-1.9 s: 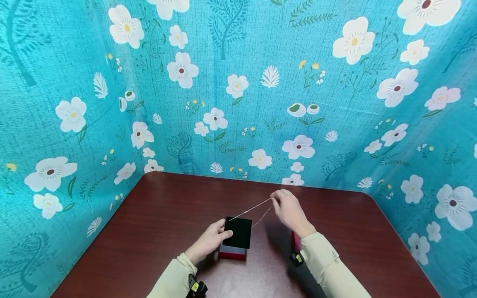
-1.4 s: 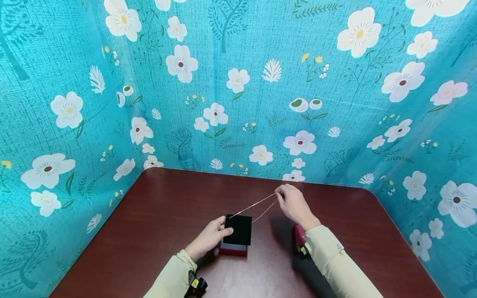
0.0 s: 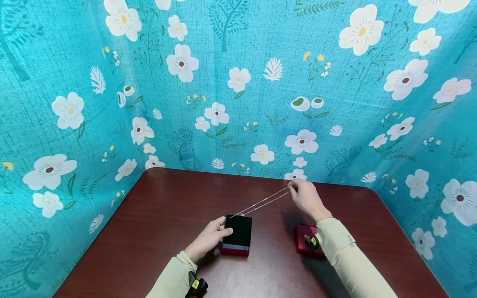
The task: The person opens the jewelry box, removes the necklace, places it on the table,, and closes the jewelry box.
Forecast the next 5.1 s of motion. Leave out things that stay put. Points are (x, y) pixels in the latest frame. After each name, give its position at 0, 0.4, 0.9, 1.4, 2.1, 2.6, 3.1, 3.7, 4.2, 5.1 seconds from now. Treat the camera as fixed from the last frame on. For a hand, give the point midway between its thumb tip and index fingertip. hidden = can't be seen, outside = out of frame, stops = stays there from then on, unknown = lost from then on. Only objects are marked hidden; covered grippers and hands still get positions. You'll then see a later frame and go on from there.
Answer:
silver pendant necklace: (266, 201) (268, 201) (268, 199) (269, 199) (270, 199) (270, 199) (271, 198) (287, 200) (301, 202) (296, 210)
left hand: (231, 232) (233, 232) (234, 234) (237, 236) (237, 237) (238, 239) (237, 239) (229, 232) stops
right hand: (293, 187) (296, 186) (297, 183) (297, 181) (298, 179) (299, 178) (301, 176) (297, 192) (285, 212) (275, 226)

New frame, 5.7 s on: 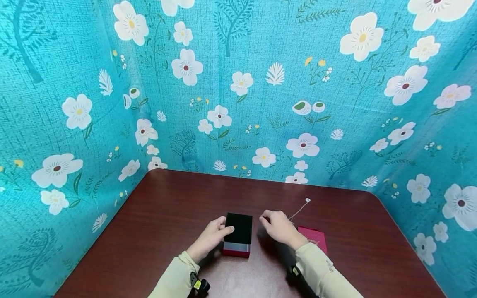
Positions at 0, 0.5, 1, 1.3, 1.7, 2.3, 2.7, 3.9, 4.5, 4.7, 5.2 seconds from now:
black square foam insert: (238, 228) (239, 229) (241, 228) (241, 227) (245, 226) (248, 226) (247, 228) (241, 237) stops
left hand: (232, 230) (234, 230) (238, 230) (237, 224) (234, 223) (234, 238) stops
right hand: (264, 221) (258, 220) (254, 225) (255, 225) (259, 223) (261, 222) (259, 224) (250, 227) (248, 228) stops

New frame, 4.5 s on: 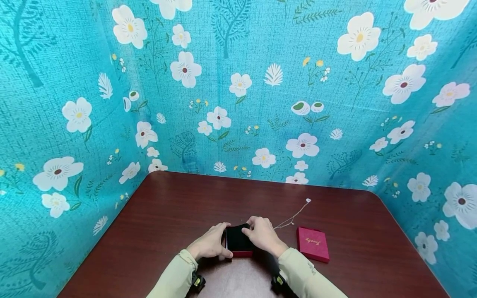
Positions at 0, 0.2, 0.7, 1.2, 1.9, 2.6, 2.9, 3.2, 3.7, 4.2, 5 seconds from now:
right hand: (248, 228) (248, 230) (248, 232) (247, 233) (247, 236) (247, 240) (248, 240) (248, 241) (247, 241) (261, 233) (294, 228)

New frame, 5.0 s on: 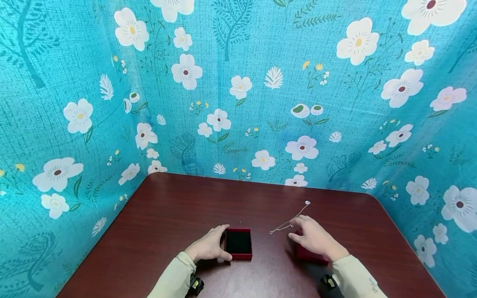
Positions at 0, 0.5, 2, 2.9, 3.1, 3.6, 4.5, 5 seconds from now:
red jewelry box lid with gold lettering: (310, 252) (310, 252) (306, 243) (277, 235) (270, 234) (254, 234) (241, 240) (239, 238)
right hand: (293, 230) (313, 232) (315, 247) (286, 239) (279, 238) (263, 238) (250, 242) (248, 241)

